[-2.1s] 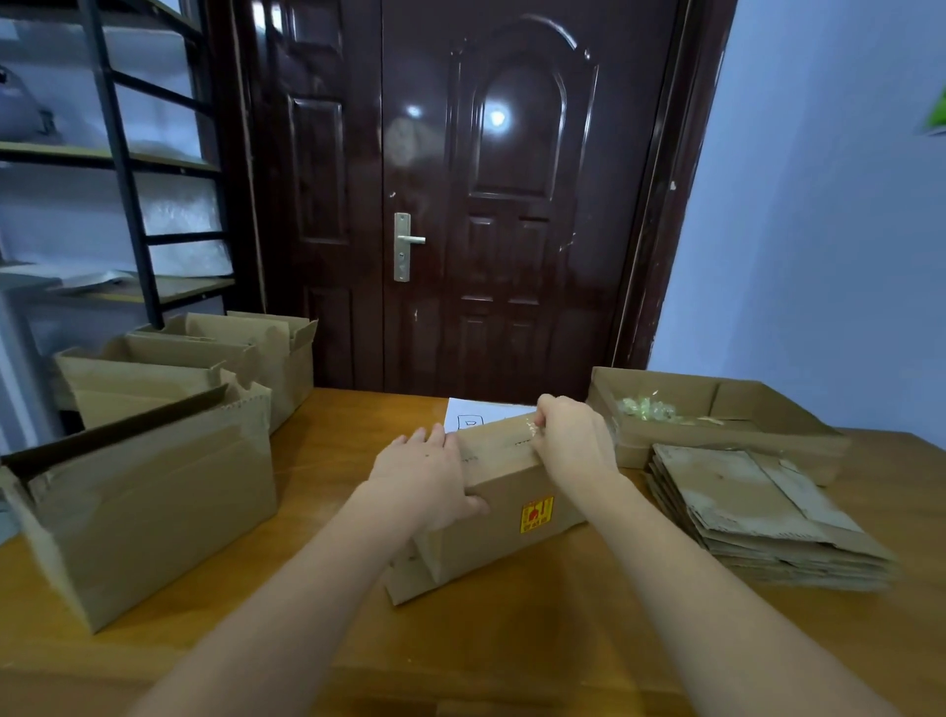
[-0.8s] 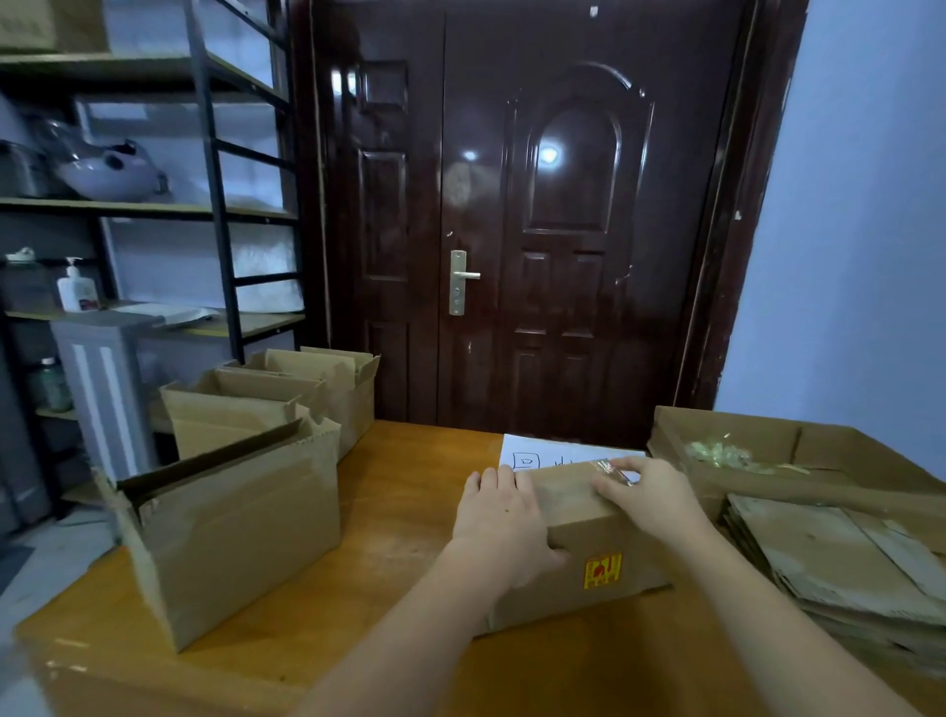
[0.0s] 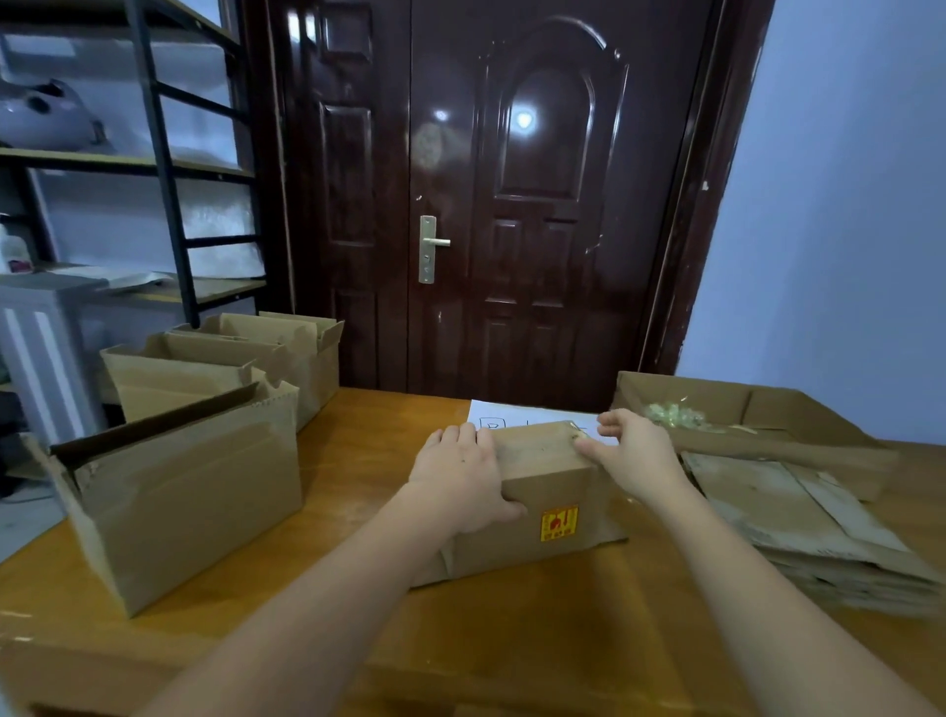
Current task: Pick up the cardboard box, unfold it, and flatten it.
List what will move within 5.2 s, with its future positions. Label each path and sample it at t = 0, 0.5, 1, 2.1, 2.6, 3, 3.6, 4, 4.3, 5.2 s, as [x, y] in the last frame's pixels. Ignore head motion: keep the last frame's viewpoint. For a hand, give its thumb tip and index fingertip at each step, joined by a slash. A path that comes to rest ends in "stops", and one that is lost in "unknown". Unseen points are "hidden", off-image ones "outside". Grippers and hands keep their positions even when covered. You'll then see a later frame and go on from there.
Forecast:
cardboard box with yellow sticker: [529, 503] [502, 504] [509, 504] [503, 505] [504, 502] [467, 495] stops
crumpled strip of clear tape: [578, 433] [569, 439] [566, 443] [562, 444] [564, 447] [544, 453] [549, 456] [544, 451] [539, 450] [547, 448]
left hand: [528, 503]/[486, 442] [564, 497]/[524, 427] [561, 497]/[527, 429] [554, 496]/[526, 430] [544, 501]/[526, 436] [542, 511]/[505, 449] [558, 502]/[513, 451] [559, 501]/[514, 443] stops
right hand: [577, 432]/[591, 427] [595, 438]/[595, 465] [576, 452]/[578, 459] [579, 485]/[584, 493] [598, 485]/[605, 493] [560, 489]/[551, 460] [575, 462]/[561, 464] [563, 474]/[549, 465] [550, 463]/[535, 422] [547, 440]/[545, 452]

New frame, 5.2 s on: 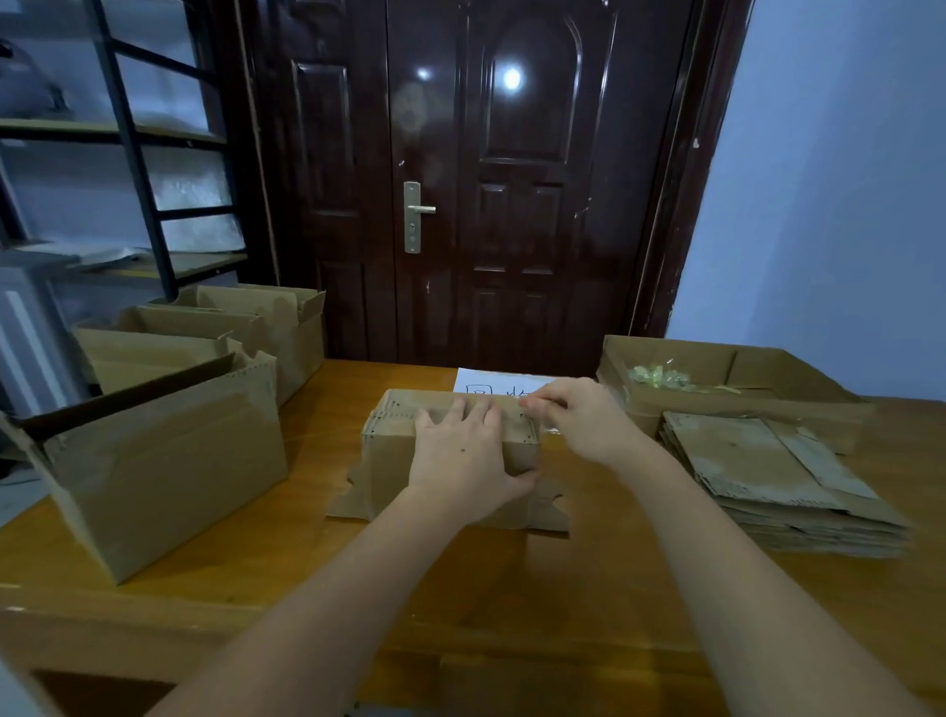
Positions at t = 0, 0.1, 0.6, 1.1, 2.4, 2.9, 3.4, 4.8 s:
cardboard box with yellow sticker: [449, 460] [447, 458] [448, 462] [454, 462] [455, 462] [456, 459] [459, 455] [470, 468]
crumpled strip of clear tape: [528, 409] [528, 408] [531, 411] [543, 407] [526, 400] [645, 372] [640, 372] hidden
left hand: [541, 463]/[499, 405] [540, 463]/[498, 409] [542, 456]/[516, 416] [546, 461]/[523, 411] [544, 462]/[520, 411] [546, 455]/[523, 410] [556, 446]/[525, 410] [465, 470]/[456, 393]
right hand: [528, 401]/[526, 414] [528, 407]/[517, 401] [533, 409]/[537, 411] [540, 402]/[547, 396] [535, 402]/[515, 392] [643, 374]/[646, 369] [647, 375]/[650, 384] [504, 444]/[517, 417]

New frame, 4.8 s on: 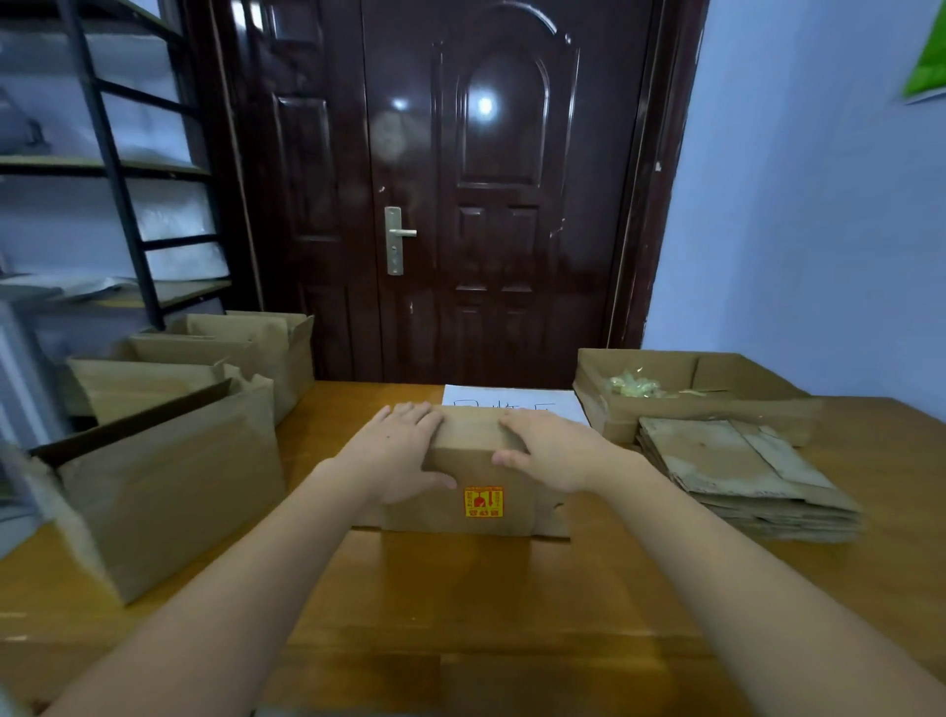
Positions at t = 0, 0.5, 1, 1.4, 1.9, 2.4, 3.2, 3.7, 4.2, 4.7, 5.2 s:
cardboard box with yellow sticker: [463, 478] [465, 478] [468, 475] [465, 462] [465, 462] [461, 463] [460, 459] [463, 460] [466, 456] stops
left hand: [459, 479]/[447, 407] [434, 479]/[448, 445] [454, 458]/[450, 412] [465, 467]/[432, 396] [472, 464]/[472, 431] [403, 431]/[405, 401] [460, 439]/[421, 395] [459, 437]/[421, 393] [454, 442]/[428, 394] [405, 427]/[380, 388] [415, 487]/[375, 451]
right hand: [494, 453]/[504, 428] [526, 468]/[517, 447] [517, 496]/[502, 453] [474, 465]/[494, 399] [476, 468]/[506, 393] [476, 469]/[503, 394] [457, 461]/[478, 444] [522, 466]/[527, 410] [522, 459]/[540, 401] [528, 440]/[551, 384] [513, 497]/[562, 432]

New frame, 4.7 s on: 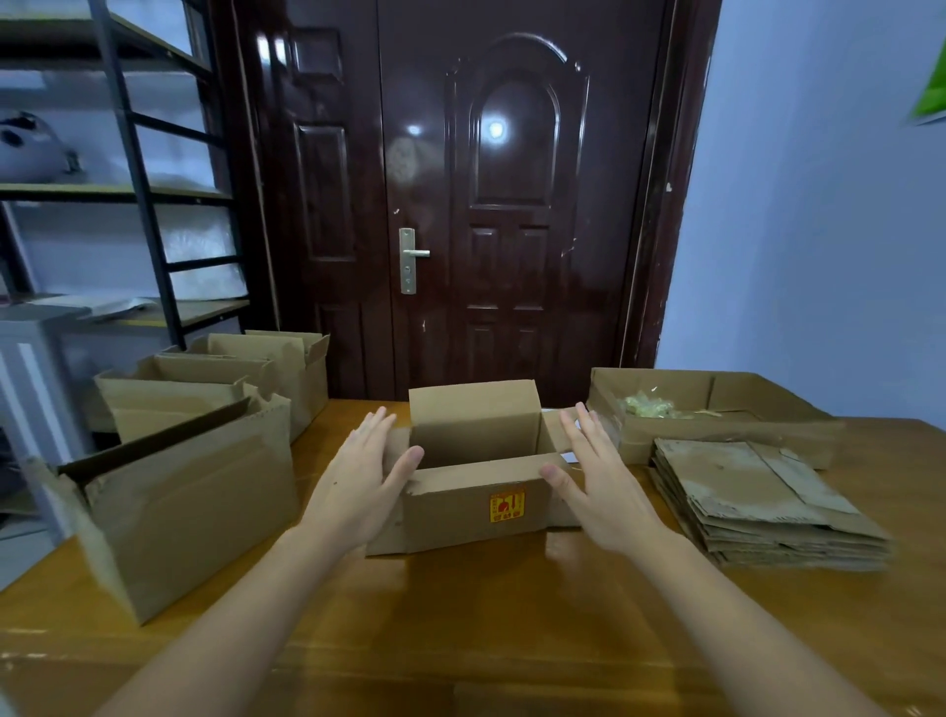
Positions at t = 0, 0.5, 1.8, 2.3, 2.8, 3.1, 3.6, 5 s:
cardboard box with yellow sticker: [476, 476] [479, 475] [487, 453] [517, 486] [520, 555] [521, 558] [516, 552] [554, 480]
left hand: [419, 447]/[394, 407] [429, 508]/[389, 471] [408, 427]/[383, 382] [462, 467]/[439, 424] [485, 562]/[450, 505] [483, 558]/[452, 505] [497, 549]/[474, 499] [535, 473]/[484, 423]
right hand: [542, 461]/[565, 405] [526, 520]/[576, 454] [548, 474]/[576, 417] [565, 511]/[581, 437] [562, 584]/[574, 505] [563, 579]/[570, 507] [541, 555]/[571, 504] [581, 497]/[623, 453]

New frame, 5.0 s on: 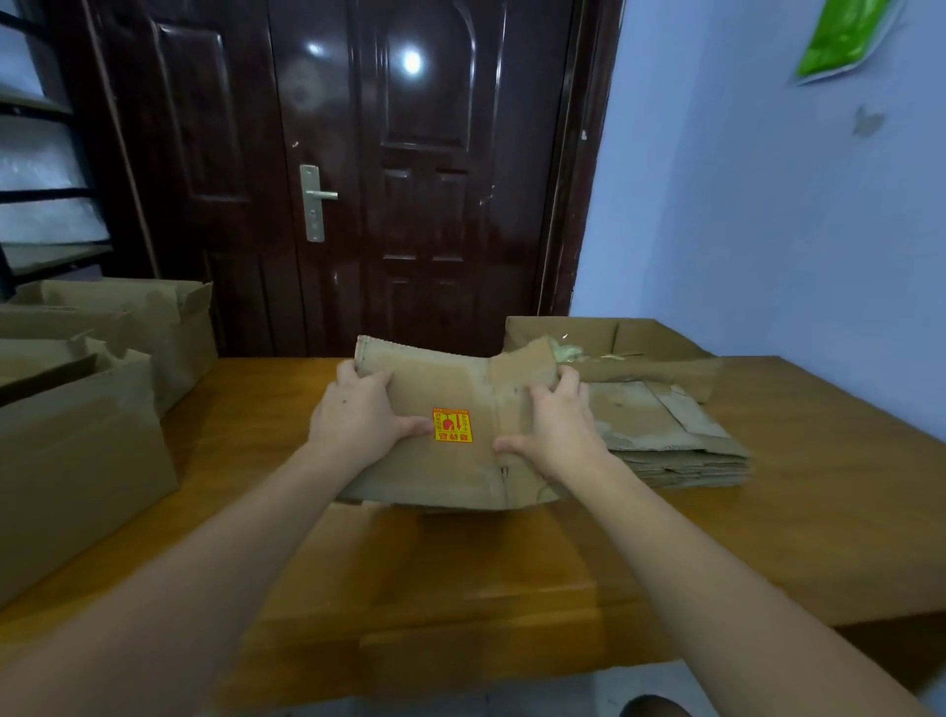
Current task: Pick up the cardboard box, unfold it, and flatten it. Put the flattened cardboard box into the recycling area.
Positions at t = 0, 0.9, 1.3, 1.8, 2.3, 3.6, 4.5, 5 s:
cardboard box with yellow sticker: [458, 427] [662, 435] [660, 437] [662, 438] [668, 431] stops
plain taped cardboard box: [74, 466] [74, 466] [74, 466] [74, 466] [74, 466] [132, 448] [414, 424] [418, 430]
left hand: [441, 423]/[388, 374] [631, 433]/[587, 404] [627, 436]/[587, 408] [628, 439]/[591, 405] [523, 395]/[507, 357] [53, 449]/[68, 458] [366, 382]/[365, 374] [391, 444]/[377, 361]
right hand: [488, 443]/[529, 397] [703, 440]/[701, 418] [678, 425]/[686, 410] [676, 431]/[689, 415] [561, 388]/[557, 348] [181, 413]/[154, 411] [454, 382]/[457, 355] [443, 445]/[449, 354]

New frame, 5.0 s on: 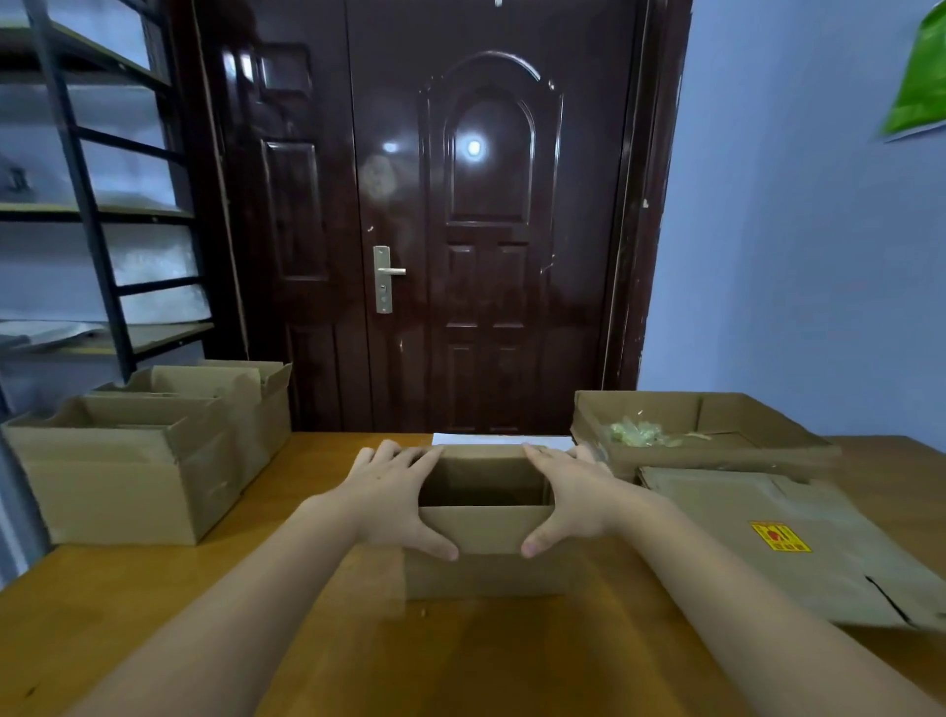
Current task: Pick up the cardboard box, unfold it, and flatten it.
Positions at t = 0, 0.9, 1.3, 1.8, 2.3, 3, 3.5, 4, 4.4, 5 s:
plain taped cardboard box: [488, 525] [485, 509] [483, 505] [477, 479] [469, 447] [471, 537] [456, 570] [475, 598] [410, 591] [419, 579]
left hand: [461, 545]/[446, 447] [432, 507]/[368, 429] [449, 573]/[399, 501] [412, 508]/[386, 449] [434, 504]/[376, 401] [444, 527]/[414, 476] [434, 583]/[420, 524] [456, 632]/[460, 562] [494, 598]/[477, 538] [508, 560]/[490, 538]
right hand: [517, 549]/[521, 441] [539, 500]/[595, 429] [524, 590]/[563, 506] [539, 506]/[559, 463] [508, 483]/[550, 404] [516, 511]/[527, 471] [504, 519]/[500, 476] [517, 609]/[506, 577] [495, 633]/[485, 527] [487, 585]/[495, 521]

